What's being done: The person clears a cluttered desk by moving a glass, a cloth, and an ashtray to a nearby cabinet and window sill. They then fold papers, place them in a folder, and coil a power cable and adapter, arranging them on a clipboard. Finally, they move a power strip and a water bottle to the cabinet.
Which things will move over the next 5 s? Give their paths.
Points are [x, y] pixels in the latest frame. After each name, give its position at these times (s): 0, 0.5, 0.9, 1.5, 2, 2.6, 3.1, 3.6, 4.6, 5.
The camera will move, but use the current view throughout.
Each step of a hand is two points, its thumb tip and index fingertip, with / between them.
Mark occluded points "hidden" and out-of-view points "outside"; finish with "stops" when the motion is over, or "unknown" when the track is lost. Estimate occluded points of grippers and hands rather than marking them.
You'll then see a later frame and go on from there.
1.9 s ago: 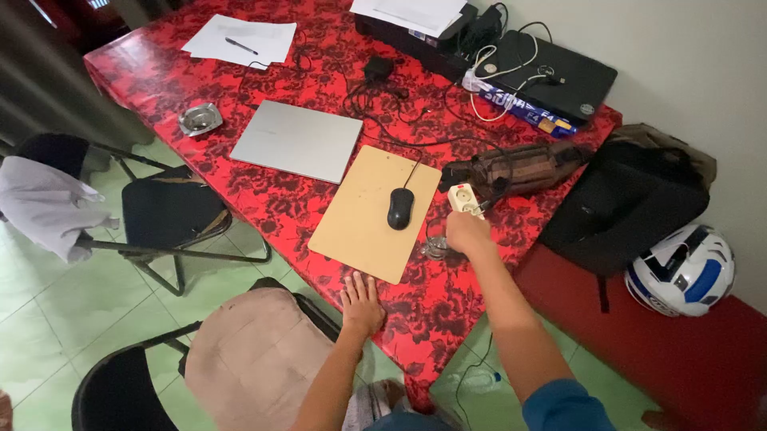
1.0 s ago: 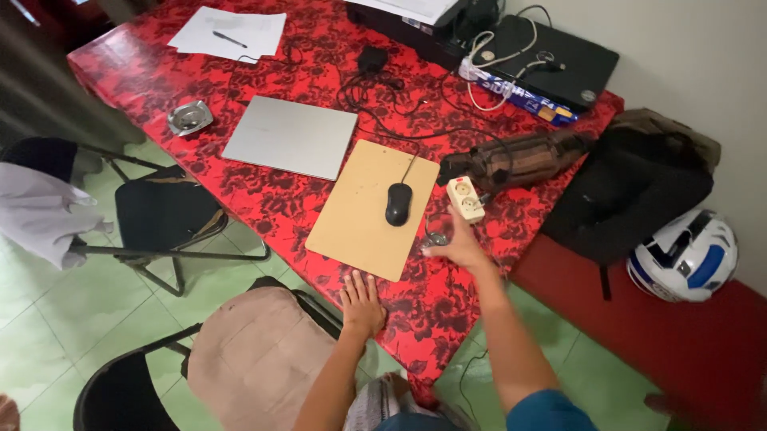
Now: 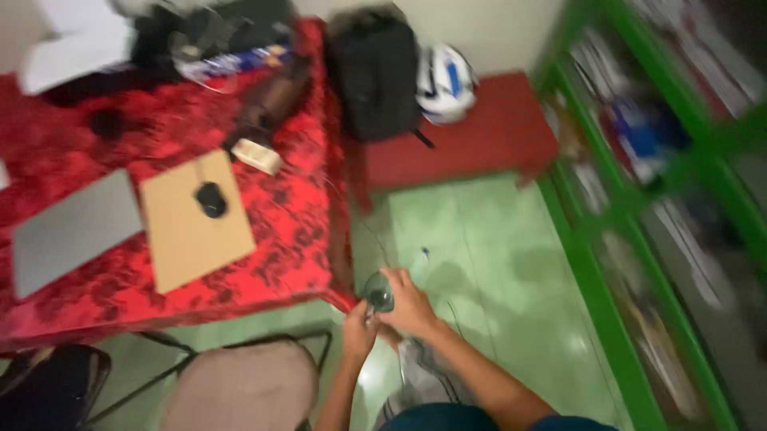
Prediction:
clear drinking glass: [379, 293] [604, 370] outside outside outside hidden hidden hidden hidden hidden
folding chair with pink cushion: [240, 389] [240, 389] [240, 389] [240, 389] [240, 389] [240, 389] [240, 389] [240, 389] [219, 420] [214, 390]
left hand: [380, 314]/[372, 316] [571, 383]/[566, 382] outside outside outside outside [494, 384]/[484, 353] outside outside outside
right hand: [376, 315]/[382, 268] [603, 404]/[638, 351] outside outside outside outside [506, 395]/[503, 387] outside outside outside

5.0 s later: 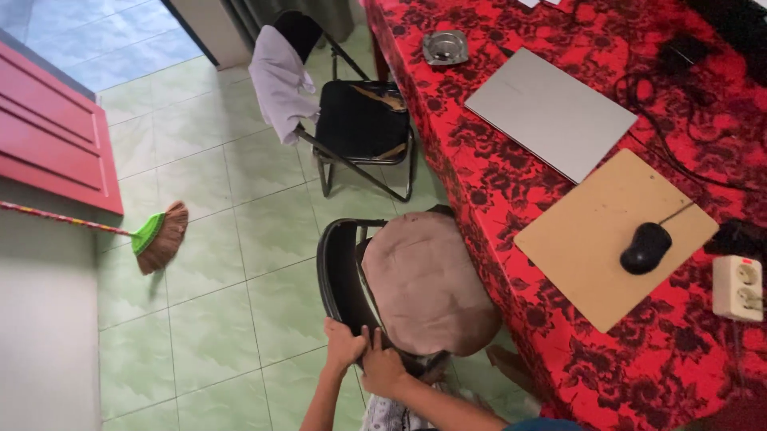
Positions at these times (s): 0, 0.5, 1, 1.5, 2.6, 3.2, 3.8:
folding chair with pink cushion: [410, 287] [438, 251] [441, 227] [419, 179] stops
black folding chair with torn seat: [357, 122] [357, 122] [357, 122] [357, 122] [355, 99] [352, 96] [382, 101]
white cloth: [280, 84] [280, 84] [280, 84] [280, 84] [284, 63] [290, 73] [345, 95]
left hand: [367, 325]/[333, 319] [426, 304]/[427, 298] [393, 255]/[407, 247] [280, 174]/[287, 167] [276, 5]/[277, 2] [276, 31]/[282, 32] [338, 51]/[340, 55]
right hand: [362, 373]/[364, 327] [421, 311]/[438, 281] [422, 261]/[435, 251] [307, 144]/[317, 141] [284, 70]/[286, 74] [260, 80]/[279, 64] [335, 89]/[344, 83]

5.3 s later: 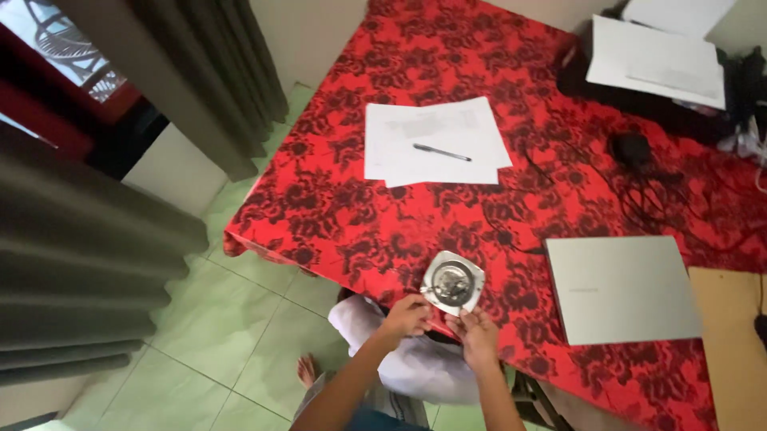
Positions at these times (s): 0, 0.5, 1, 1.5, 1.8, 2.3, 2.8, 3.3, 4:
square glass ashtray: [452, 283] [236, 242] [119, 189] [74, 114] [82, 141] [82, 178] [57, 189] [57, 189] hidden
grey curtain: [84, 263] [84, 263] [84, 263] outside outside outside outside [91, 241] [91, 241]
left hand: [429, 308]/[429, 308] [238, 276]/[242, 274] [108, 245]/[117, 243] [68, 151]/[57, 146] [49, 212]/outside [29, 233]/outside [9, 234]/outside [92, 221]/[78, 196] [182, 261]/[202, 229]
right hand: [461, 309]/[462, 306] [274, 262]/[277, 261] [178, 206]/[179, 204] [132, 137]/[133, 134] [132, 157]/[137, 155] [126, 184]/[123, 184] [113, 199]/[123, 190] [222, 222]/[222, 227] [213, 255]/[218, 251]

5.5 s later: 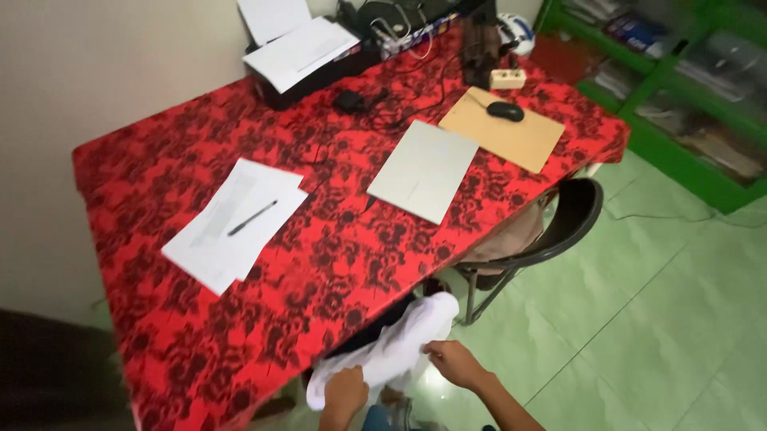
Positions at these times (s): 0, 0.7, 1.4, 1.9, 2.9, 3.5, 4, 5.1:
black folding chair with torn seat: [372, 335] [417, 295] [416, 280] hidden hidden hidden hidden hidden
white cloth: [389, 350] [427, 314] [371, 328] hidden hidden hidden hidden hidden
black pen: [252, 218] [252, 218] [252, 218] [240, 220] [324, 275] stops
left hand: [362, 382]/[357, 378] [410, 333]/[405, 332] [336, 322]/[336, 321] [232, 277]/[218, 276] [224, 261]/[178, 258] [201, 262]/[165, 267] [220, 271]/[176, 265] [199, 259]/[162, 275]
right hand: [432, 355]/[422, 352] [458, 282]/[450, 282] [339, 232]/[337, 234] [271, 210]/[252, 204] [281, 188]/[289, 178] [256, 189]/[287, 185] [270, 188]/[293, 192] [254, 177]/[247, 168]

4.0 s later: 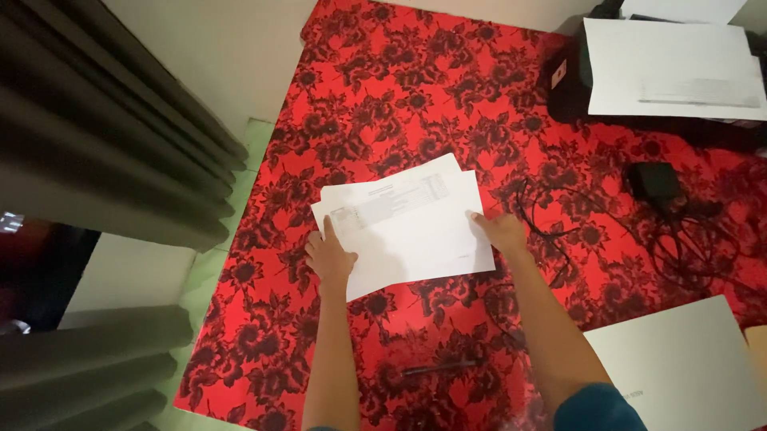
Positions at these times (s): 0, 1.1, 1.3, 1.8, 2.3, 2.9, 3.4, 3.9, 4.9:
printed white paper sheets: [405, 225] [408, 245] [408, 236] [413, 241] [392, 246] [391, 239] [576, 159] [707, 60] [706, 59]
left hand: [355, 258]/[325, 219] [348, 251]/[307, 228] [338, 262]/[323, 242] [355, 286]/[341, 270] [352, 286]/[331, 271] [357, 281]/[342, 282] [507, 202]/[489, 189] [640, 81]/[623, 80] [609, 79]/[621, 60]
right hand: [472, 218]/[489, 238] [480, 240]/[484, 220] [491, 257]/[494, 244] [469, 260]/[477, 247] [470, 258]/[474, 248] [466, 259]/[468, 249] [678, 179]/[681, 186] outside outside

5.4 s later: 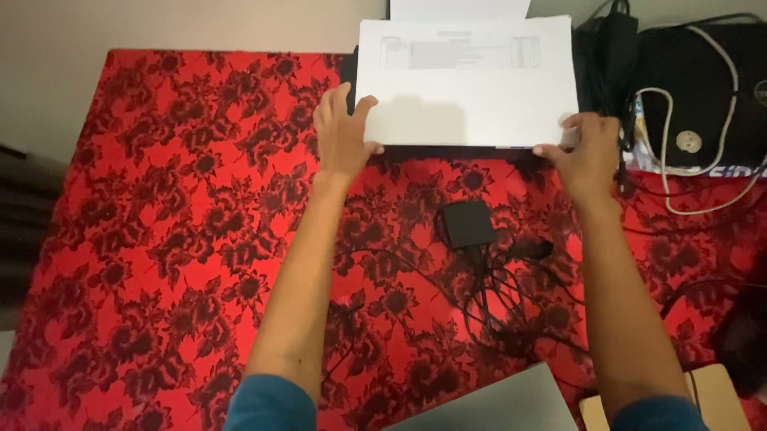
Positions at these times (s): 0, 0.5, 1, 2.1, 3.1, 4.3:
tan clipboard: [701, 401] [701, 401] [701, 401] [701, 401] outside outside
left hand: [379, 150]/[373, 101] [396, 353]/[386, 320] outside outside outside outside
right hand: [537, 146]/[569, 125] [533, 334]/[541, 324] outside outside outside outside

